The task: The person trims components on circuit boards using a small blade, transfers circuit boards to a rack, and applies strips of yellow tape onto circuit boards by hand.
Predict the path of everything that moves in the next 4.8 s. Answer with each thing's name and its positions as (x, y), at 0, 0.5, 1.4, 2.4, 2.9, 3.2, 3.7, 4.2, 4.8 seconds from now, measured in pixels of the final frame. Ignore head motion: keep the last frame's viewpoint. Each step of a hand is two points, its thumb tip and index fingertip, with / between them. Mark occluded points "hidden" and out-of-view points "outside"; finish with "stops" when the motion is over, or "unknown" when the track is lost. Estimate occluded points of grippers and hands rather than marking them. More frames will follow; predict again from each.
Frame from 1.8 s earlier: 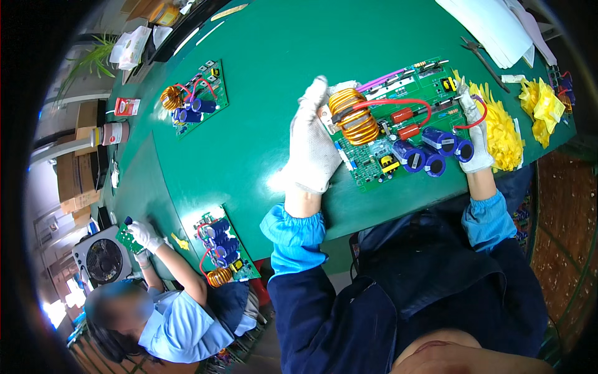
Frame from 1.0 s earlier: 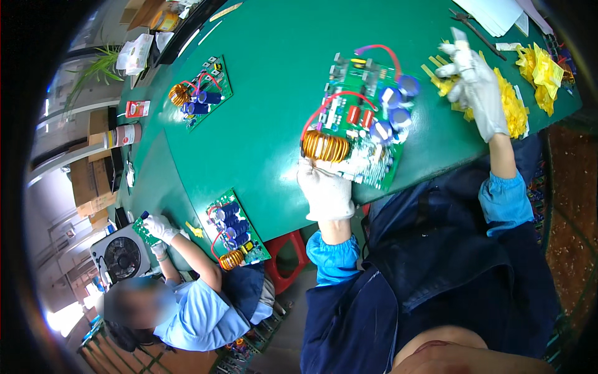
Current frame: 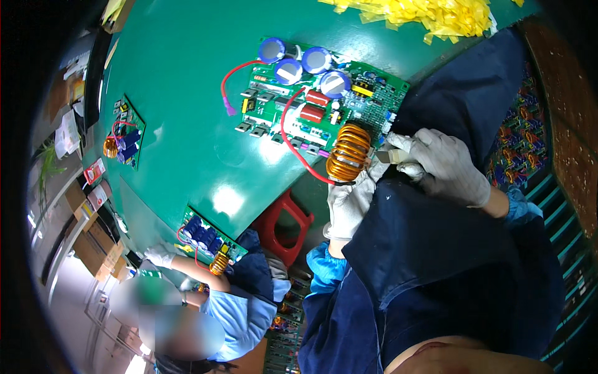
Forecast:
small blade with taped handle: (391, 156) (382, 155) (378, 151) (378, 147) (379, 147) (379, 145) (380, 141) (385, 138) (470, 175)
left hand: (361, 177)/(361, 149) (359, 170)/(359, 148) (368, 161)/(375, 152) (359, 161)/(368, 147) (361, 160)/(369, 150) (365, 158)/(372, 146) (366, 156)/(374, 143) (347, 170)/(359, 140) (353, 161)/(358, 145)
right hand: (413, 164)/(405, 142) (410, 163)/(411, 156) (407, 159)/(407, 156) (409, 154)/(406, 153) (408, 154)/(406, 151) (405, 155)/(409, 153) (404, 152)/(406, 149) (407, 150)/(410, 149) (394, 173)/(395, 152)

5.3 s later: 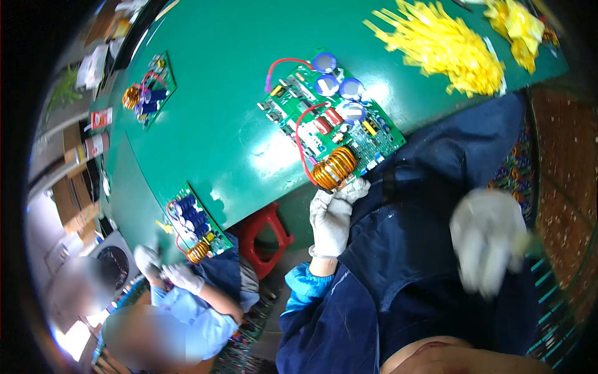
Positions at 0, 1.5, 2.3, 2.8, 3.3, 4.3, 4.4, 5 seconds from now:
green circuit board with copper coil: (332, 120) (319, 126) (339, 112) (344, 115) (348, 118) (349, 113) stops
small blade with taped handle: (525, 243) (517, 92) (448, 68) (456, 70) (461, 72) (459, 69) stops
left hand: (329, 189)/(346, 175) (311, 152)/(303, 149) (314, 156)/(311, 138) (289, 171)/(304, 145) (292, 164)/(305, 145) (301, 154)/(313, 135) (301, 154)/(314, 135) (320, 150)/(326, 133)
right hand: (520, 270)/(490, 293) (524, 93)/(516, 116) (431, 76)/(413, 67) (441, 81)/(415, 71) (445, 81)/(421, 74) (443, 78)/(420, 68) stops

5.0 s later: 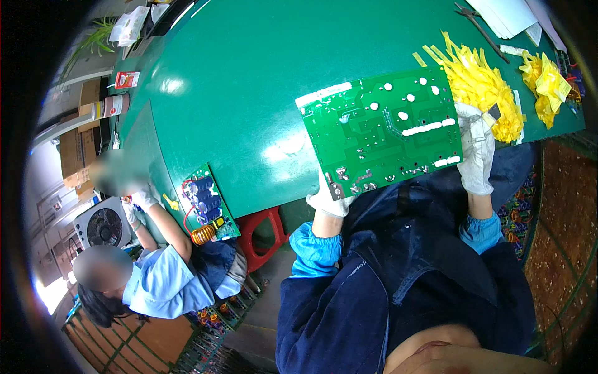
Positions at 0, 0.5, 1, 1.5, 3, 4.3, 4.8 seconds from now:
green circuit board with copper coil: (383, 131) (385, 129) (394, 121) (387, 127) (373, 131) stops
small blade with taped handle: (491, 115) (493, 116) (494, 114) (490, 113) (487, 119) (480, 123) (481, 128)
left hand: (352, 160)/(358, 145) (336, 157)/(355, 141) (335, 145)/(358, 132) (349, 159)/(363, 143) (324, 174)/(323, 151) (335, 172)/(324, 157) (334, 175)/(324, 160)
right hand: (477, 121)/(457, 106) (478, 119)/(457, 104) (482, 121)/(467, 102) (474, 121)/(463, 104) (474, 122)/(455, 108) (462, 128)/(449, 114) (463, 131)/(447, 117)

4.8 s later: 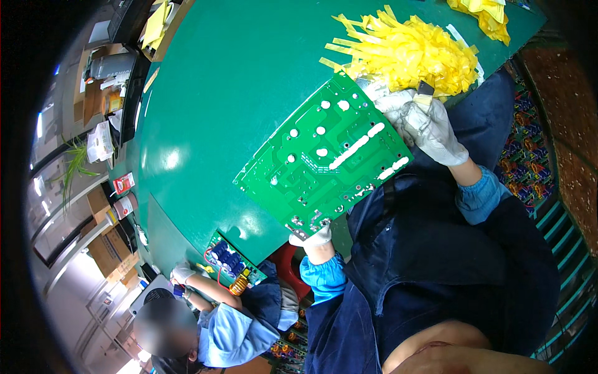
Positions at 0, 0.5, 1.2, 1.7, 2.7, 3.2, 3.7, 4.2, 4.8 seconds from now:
green circuit board with copper coil: (323, 154) (325, 158) (329, 156) (329, 157) (336, 154) stops
small blade with taped handle: (424, 94) (429, 97) (433, 96) (434, 95) (442, 87) (442, 86) (441, 87) (438, 87) (436, 85)
left hand: (319, 200)/(305, 191) (317, 202)/(305, 193) (304, 213)/(303, 196) (308, 211)/(307, 194) (300, 213)/(306, 189) (295, 216)/(300, 192) (295, 218)/(298, 190) (297, 211)/(298, 187) (295, 208)/(301, 183)
right hand: (404, 111)/(385, 103) (405, 113)/(390, 107) (408, 110)/(387, 107) (411, 112)/(391, 109) (419, 113)/(409, 88) (422, 106)/(409, 88) (414, 107)/(404, 91) (419, 102)/(400, 94) (418, 101)/(397, 95)

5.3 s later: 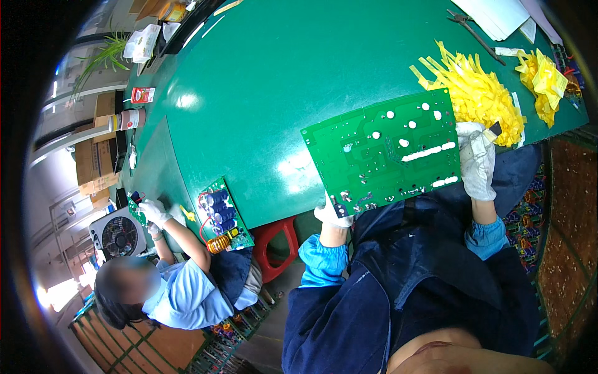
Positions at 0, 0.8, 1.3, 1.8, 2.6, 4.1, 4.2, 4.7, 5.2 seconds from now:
green circuit board with copper coil: (385, 151) (375, 150) (204, 95) (235, 108) (295, 162) (218, 166) (220, 171) (228, 191) (228, 191)
green circuit board with copper coil: (222, 217) (222, 217) (222, 217) (222, 217) (222, 217) (206, 236) (208, 232) (314, 142) (348, 137)
small blade with taped handle: (493, 132) (477, 126) (471, 122) (470, 117) (374, 141) hidden hidden (367, 64) (400, 68)
left hand: (312, 193)/(331, 164) (315, 191)/(328, 170) (173, 113)/(183, 107) (221, 115)/(222, 123) (305, 184)/(286, 176) (211, 262)/(196, 274) (213, 259)/(196, 272) (256, 172)/(240, 156) (277, 151)/(274, 123)
right hand: (474, 135)/(459, 126) (465, 131)/(449, 125) (461, 126)/(438, 126) (460, 124)/(440, 120) (385, 138)/(378, 132) (262, 208)/(243, 210) (272, 204)/(252, 201) (354, 90)/(339, 75) (392, 76)/(369, 70)

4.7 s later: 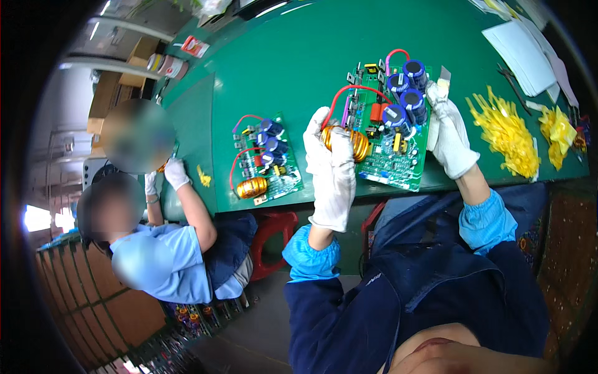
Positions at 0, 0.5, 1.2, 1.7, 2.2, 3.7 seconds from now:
green circuit board with copper coil: (381, 131) (412, 135) (421, 134) (421, 137) (434, 138) (437, 147)
small blade with taped handle: (444, 81) (463, 94) (464, 114) (460, 121) (461, 123) (474, 122)
left hand: (338, 130)/(320, 114) (382, 111)/(375, 92) (399, 81)/(395, 77) (403, 80)/(397, 79) (467, 167)/(464, 123) (464, 180)/(457, 142)
right hand: (431, 96)/(416, 84) (457, 97)/(439, 88) (464, 125)/(449, 118) (464, 122)/(454, 120) (460, 127)/(448, 124) (470, 129)/(450, 132)

